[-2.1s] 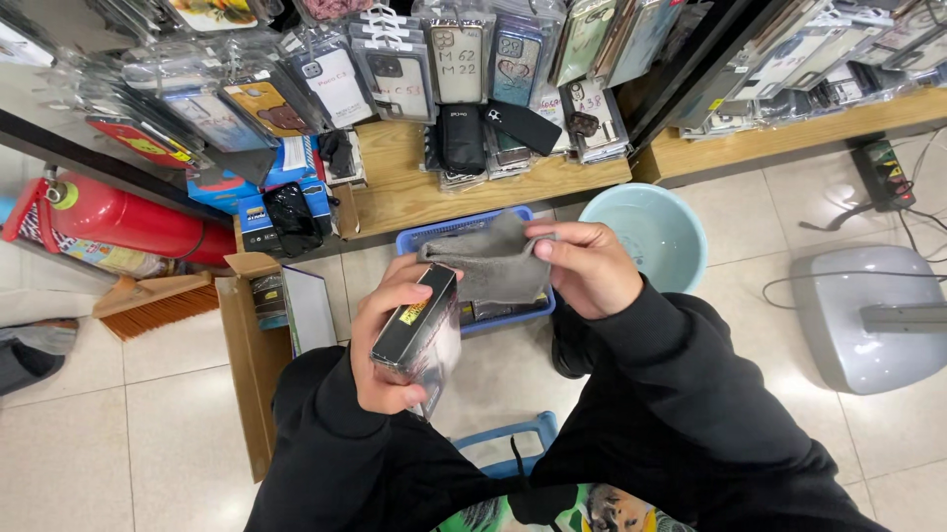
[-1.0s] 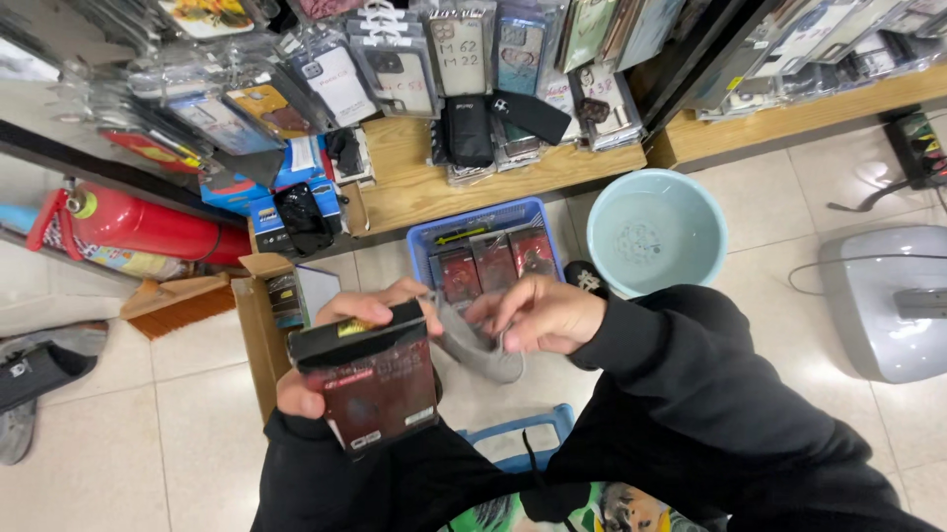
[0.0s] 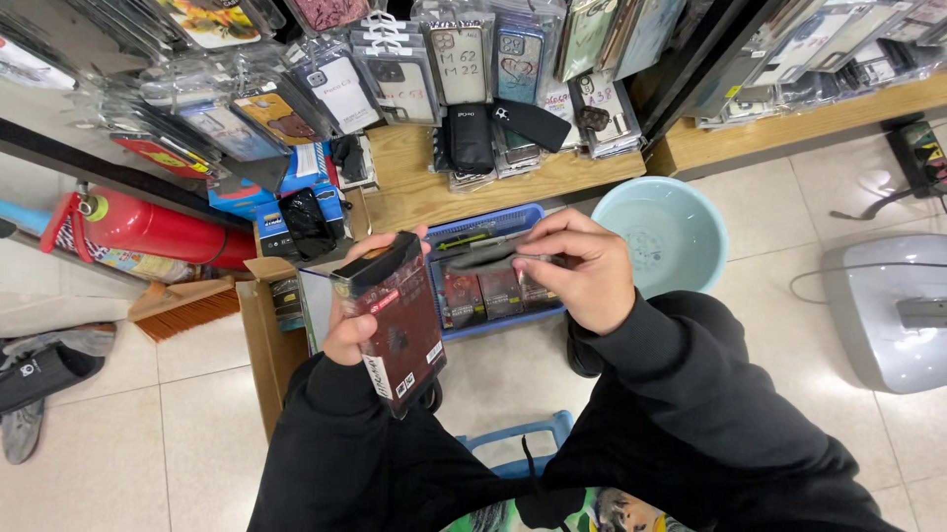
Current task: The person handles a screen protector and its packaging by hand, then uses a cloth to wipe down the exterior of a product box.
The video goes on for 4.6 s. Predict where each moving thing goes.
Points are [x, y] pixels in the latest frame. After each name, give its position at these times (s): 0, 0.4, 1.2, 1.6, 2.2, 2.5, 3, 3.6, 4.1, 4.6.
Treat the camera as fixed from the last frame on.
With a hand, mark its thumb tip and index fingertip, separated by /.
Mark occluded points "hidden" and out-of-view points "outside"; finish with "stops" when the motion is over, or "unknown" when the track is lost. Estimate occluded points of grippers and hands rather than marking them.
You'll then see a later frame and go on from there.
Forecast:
gray cleaning cloth: [493, 259] [518, 290] [485, 296] [499, 255] [391, 356] [400, 359] [450, 213] [431, 331] [477, 237] [474, 289]
red screen protector box: [395, 322] [448, 346] [415, 341] [403, 296] [401, 285] [388, 291] [473, 333] [428, 301] [466, 331] [460, 328]
left hand: [372, 326]/[394, 238] [458, 376]/[504, 299] [373, 310]/[445, 243] [354, 250]/[375, 212] [339, 254]/[385, 216] [323, 256]/[358, 212] [441, 269]/[461, 237] [370, 262]/[404, 220] [469, 315]/[454, 243] [485, 372]/[433, 268]
right hand: [513, 263]/[519, 247] [502, 283]/[497, 234] [494, 289]/[485, 271] [512, 248]/[522, 237] [409, 425]/[368, 364] [411, 433]/[380, 352] [470, 222]/[477, 178] [426, 397]/[407, 311] [496, 231]/[434, 210] [503, 332]/[447, 270]

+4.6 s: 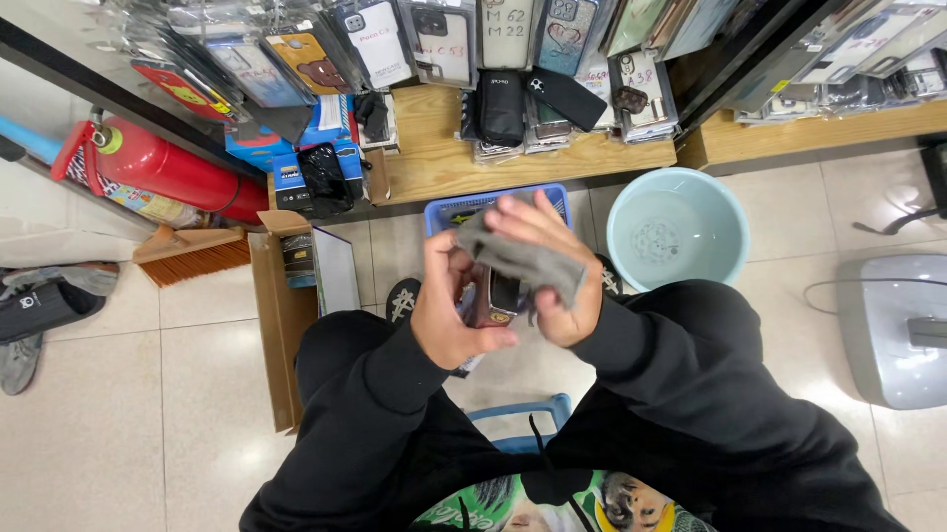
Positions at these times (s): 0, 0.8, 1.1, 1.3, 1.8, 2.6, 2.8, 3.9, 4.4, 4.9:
gray cleaning cloth: [521, 259] [486, 280] [453, 298] [487, 221] [506, 317] [491, 334] [492, 315] [524, 284] [492, 287] [483, 345]
red screen protector box: [493, 300] [425, 252] [461, 268] [503, 319] [426, 269] [431, 267] [453, 283] [430, 233] [476, 298] [406, 241]
left hand: [516, 346]/[469, 235] [365, 209]/[384, 174] [394, 240]/[446, 201] [466, 251]/[495, 225] [400, 231]/[396, 185] [402, 235]/[394, 201] [428, 246]/[422, 217] [392, 213]/[368, 182] [478, 255]/[444, 193] [375, 204]/[357, 183]
right hand: [552, 306]/[490, 238] [463, 368]/[439, 288] [448, 359]/[426, 288] [488, 255]/[481, 184] [536, 429]/[485, 342] [519, 432]/[467, 349] [513, 375]/[468, 306] [537, 297]/[495, 249] [520, 347]/[479, 269] [504, 429]/[463, 339]

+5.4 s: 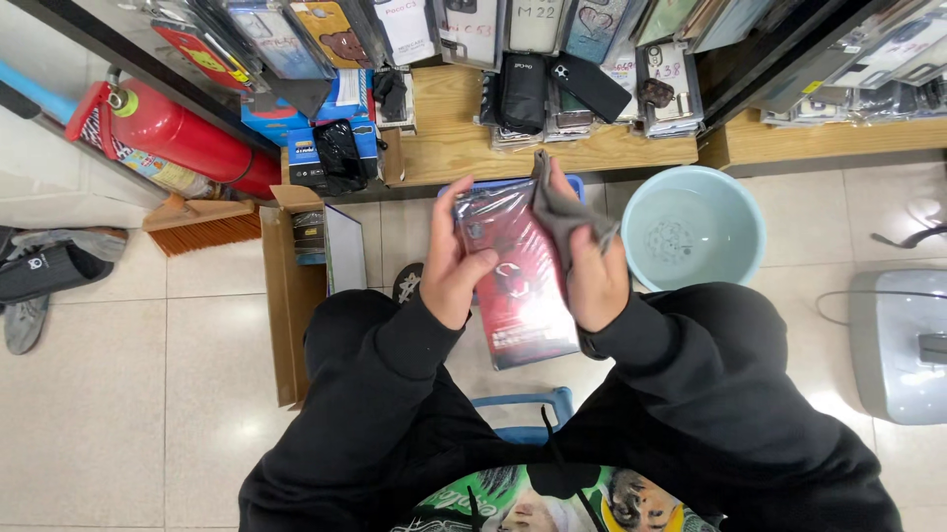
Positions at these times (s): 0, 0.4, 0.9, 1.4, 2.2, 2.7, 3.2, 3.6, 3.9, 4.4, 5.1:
gray cleaning cloth: [567, 219] [578, 220] [505, 254] [573, 211] [528, 217] [526, 224] [533, 227] [492, 294] [515, 272] [551, 223] [629, 201]
red screen protector box: [513, 273] [436, 217] [498, 294] [486, 269] [517, 311] [402, 203] [414, 224] [351, 220] [380, 215] [406, 219] [236, 257]
left hand: [497, 254]/[466, 180] [393, 206]/[426, 165] [459, 212]/[521, 205] [433, 205]/[481, 178] [496, 270]/[527, 228] [323, 210]/[356, 173] [348, 293]/[304, 208] [296, 301]/[231, 220] [305, 273]/[265, 197] [321, 209]/[371, 172] [282, 266]/[204, 232]
right hand: [582, 219]/[551, 173] [609, 261]/[550, 179] [478, 323]/[464, 251] [594, 246]/[554, 184] [545, 240]/[527, 164] [538, 189]/[539, 196] [553, 224]/[511, 187] [514, 292]/[470, 287] [535, 261]/[477, 214] [593, 166]/[537, 154] [703, 183]/[654, 145]

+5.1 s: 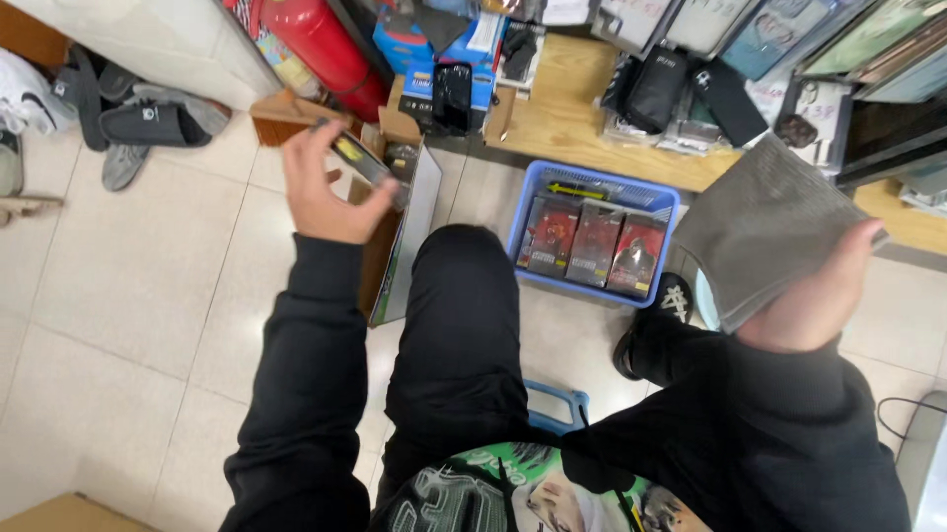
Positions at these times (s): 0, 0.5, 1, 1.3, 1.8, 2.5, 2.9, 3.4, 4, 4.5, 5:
gray cleaning cloth: [769, 229] [706, 243] [672, 243] [658, 244] [646, 251] [699, 217] [723, 234] [758, 214] [688, 226] [669, 225] [776, 211]
red screen protector box: [360, 163] [374, 200] [391, 206] [392, 205] [395, 211] [392, 207] [391, 211] [390, 205] hidden hidden hidden
left hand: [395, 185]/[342, 129] [398, 206]/[353, 179] [395, 204]/[380, 193] [400, 203]/[385, 201] [400, 219]/[387, 213] [396, 210]/[396, 214] [401, 209]/[406, 222] [395, 204]/[395, 210] [655, 183]/[654, 138] [663, 196]/[651, 179] [607, 150]/[606, 151]
right hand: [874, 232]/[820, 179] [800, 223]/[750, 192] [754, 220]/[713, 198] [731, 215]/[696, 199] [715, 210]/[691, 195] [781, 191]/[729, 160] [816, 211]/[760, 187] [861, 188]/[802, 161] [753, 204]/[714, 177] [721, 213]/[696, 216] [836, 189]/[798, 183]

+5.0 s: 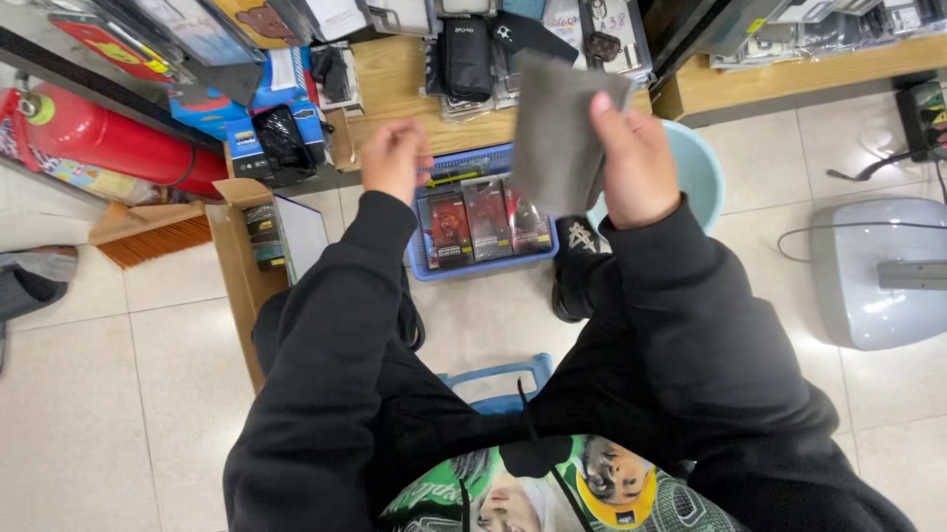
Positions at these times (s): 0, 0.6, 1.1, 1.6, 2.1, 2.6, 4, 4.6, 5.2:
gray cleaning cloth: [562, 133] [625, 96] [585, 109] [576, 98] [482, 161] [441, 224] [452, 167] [443, 245] [553, 125]
red screen protector box in loose plastic wrap: [487, 219] [486, 216] [487, 210] [507, 74] [392, 141] [454, 157] [455, 243] [411, 163] [491, 226]
left hand: [423, 133]/[425, 133] [497, 237]/[463, 230] [495, 241]/[486, 247] [505, 171]/[482, 79] [352, 150]/[394, 126] [436, 190]/[462, 150] [424, 185]/[445, 146] [376, 178]/[418, 163] [483, 243]/[483, 176]
right hand: [592, 95]/[569, 100] [667, 68]/[639, 65] [628, 72]/[606, 81] [568, 96]/[551, 114] [481, 211]/[467, 165] [444, 275]/[419, 187] [448, 229]/[437, 145] [448, 306]/[414, 225] [572, 104]/[557, 62]

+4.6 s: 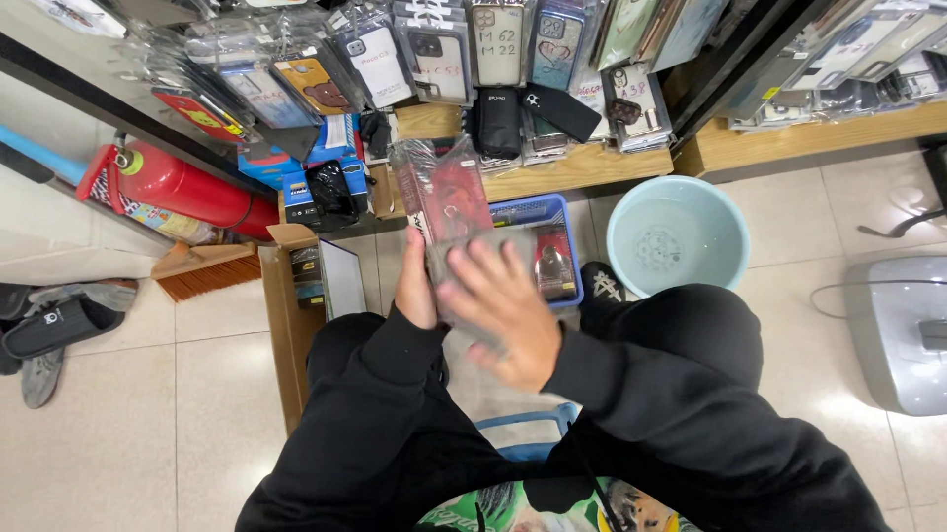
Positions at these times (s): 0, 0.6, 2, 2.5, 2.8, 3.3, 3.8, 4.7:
gray cleaning cloth: [476, 288] [577, 186] [558, 219] [555, 230] [587, 217] [566, 209] [539, 226] [476, 231]
red screen protector box in loose plastic wrap: [448, 214] [519, 272] [519, 278] [511, 293] [488, 262] [503, 272] [502, 281] [482, 296]
left hand: [418, 227]/[455, 214] [512, 287]/[513, 227] [499, 318]/[506, 236] [494, 323]/[515, 248] [456, 268]/[483, 221] [473, 279]/[500, 237] [486, 271]/[515, 239] [443, 255]/[485, 234]
right hand: [479, 344]/[452, 270] [594, 170]/[581, 134] [613, 259]/[525, 210] [603, 262]/[522, 213] [625, 208]/[610, 193] [599, 177]/[556, 171] [574, 266]/[513, 201] [460, 296]/[448, 217]

